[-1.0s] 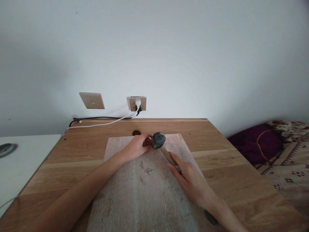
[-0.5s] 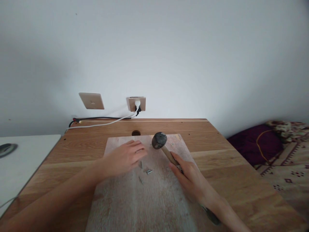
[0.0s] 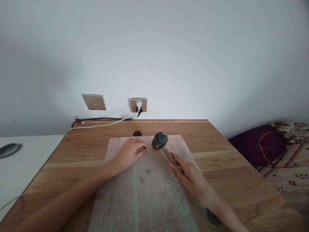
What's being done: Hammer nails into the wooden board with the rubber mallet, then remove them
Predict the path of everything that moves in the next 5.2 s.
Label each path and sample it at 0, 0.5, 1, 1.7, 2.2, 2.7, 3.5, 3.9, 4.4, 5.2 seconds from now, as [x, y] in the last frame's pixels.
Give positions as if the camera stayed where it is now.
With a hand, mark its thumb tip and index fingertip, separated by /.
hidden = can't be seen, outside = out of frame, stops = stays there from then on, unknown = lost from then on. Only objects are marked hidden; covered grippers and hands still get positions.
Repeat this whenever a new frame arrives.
black rubber mallet with wooden handle: [171, 159] [170, 158] [167, 158] [163, 159] [168, 158] [168, 158] [165, 158] [160, 157] [156, 159] [174, 152]
small metal nail: [150, 171] [150, 171] [150, 171] [150, 171] [150, 171] [135, 146] [140, 147] hidden hidden hidden
left hand: [145, 149]/[146, 151] [142, 146]/[144, 149] [143, 148]/[147, 143] [141, 148]/[146, 140] [146, 170]/[148, 171] [138, 149]/[142, 151] [137, 148]/[141, 149] [138, 148]/[142, 144] [136, 149]/[141, 143] [152, 164]/[153, 163]
right hand: [170, 164]/[165, 156] [168, 164]/[163, 156] [166, 163]/[162, 155] [162, 164]/[158, 155] [166, 162]/[162, 156] [166, 163]/[163, 156] [163, 163]/[160, 156] [158, 162]/[154, 155] [154, 165]/[151, 156] [170, 157]/[167, 151]

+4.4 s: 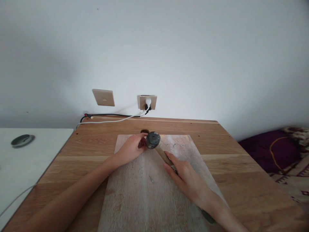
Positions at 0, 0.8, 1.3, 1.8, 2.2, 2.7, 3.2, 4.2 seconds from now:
black rubber mallet with wooden handle: [166, 159] [185, 153] [184, 157] [174, 156] [169, 157] [161, 158] [168, 155] [166, 156]
small metal nail: [164, 172] [164, 172] [151, 156] [142, 144] [143, 145] hidden hidden hidden
small metal nail: [151, 179] [151, 179] [151, 179] [151, 179] [151, 179] [151, 179] [151, 179] [134, 146]
left hand: [145, 146]/[149, 141] [161, 163]/[162, 162] [158, 159]/[159, 162] [140, 145]/[144, 146] [141, 146]/[144, 147] [138, 146]/[143, 136] [141, 156]/[143, 155] [134, 145]/[135, 146]
right hand: [164, 164]/[160, 155] [182, 157]/[178, 151] [182, 160]/[176, 154] [172, 161]/[167, 153] [167, 161]/[162, 155] [158, 163]/[154, 157] [165, 160]/[161, 152] [165, 161]/[159, 155]

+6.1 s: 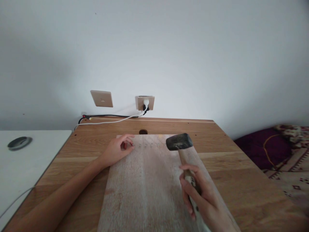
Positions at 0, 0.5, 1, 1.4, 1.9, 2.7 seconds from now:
black rubber mallet with wooden handle: [186, 169] [192, 182] [183, 183] [181, 182] [184, 182] [184, 182]
pale wooden board: [155, 180] [155, 180] [155, 180] [155, 180] [166, 179] [226, 175]
left hand: [132, 147]/[134, 139] [133, 146]/[134, 141] [132, 147]/[134, 141] [120, 158]/[125, 138] [118, 177]/[130, 141] [188, 142]/[181, 129]
right hand: [182, 177]/[179, 171] [189, 181]/[184, 185] [177, 179]/[176, 183] [178, 188]/[177, 177] [213, 205]/[215, 188] [302, 223]/[281, 205]

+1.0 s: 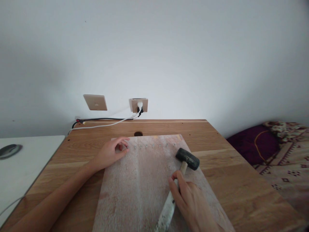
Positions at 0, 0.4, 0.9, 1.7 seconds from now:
pale wooden board: [151, 180] [151, 180] [160, 180] [218, 172]
left hand: [127, 149]/[129, 144] [115, 161]/[120, 141] [113, 181]/[125, 144] [181, 142]/[175, 130]
right hand: [171, 179]/[170, 183] [172, 188]/[171, 177] [207, 202]/[208, 185] [289, 213]/[270, 197]

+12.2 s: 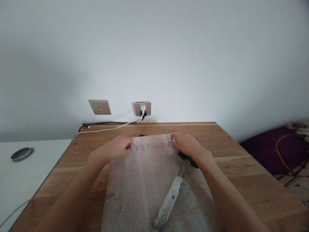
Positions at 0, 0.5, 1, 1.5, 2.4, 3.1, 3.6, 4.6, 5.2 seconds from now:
bunch of small metal nails: hidden hidden hidden hidden hidden hidden hidden [142, 142] [151, 158]
left hand: [127, 150]/[127, 152] [128, 147]/[128, 151] [129, 144]/[129, 149] [134, 136]/[131, 141] [140, 143]/[139, 146] [145, 143]/[143, 144] [144, 145]/[142, 145] [140, 131]/[146, 136] [148, 159]/[152, 162]
right hand: [173, 142]/[174, 142] [171, 144]/[172, 139] [172, 141]/[173, 137] [172, 140]/[173, 137] [165, 142]/[166, 138] [158, 144]/[160, 143] [152, 144]/[154, 144] [148, 136]/[143, 137] [158, 125]/[154, 118]

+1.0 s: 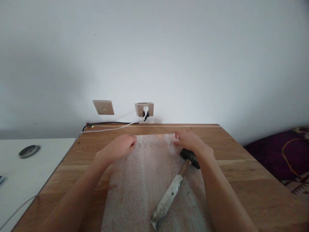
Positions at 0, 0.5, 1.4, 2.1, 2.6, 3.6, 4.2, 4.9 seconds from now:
bunch of small metal nails: hidden hidden hidden hidden hidden [144, 142] [153, 158] [155, 159]
left hand: [131, 145]/[132, 149] [137, 137]/[133, 141] [142, 144]/[141, 147] [147, 143]/[145, 144] [146, 145]/[144, 145] [142, 132]/[148, 137] [150, 160]/[154, 163] [158, 162]/[162, 159]
right hand: [174, 142]/[175, 138] [174, 142]/[175, 138] [167, 143]/[168, 139] [160, 145]/[162, 144] [154, 145]/[156, 145] [151, 137]/[145, 138] [160, 126]/[157, 119] [193, 125]/[198, 127]

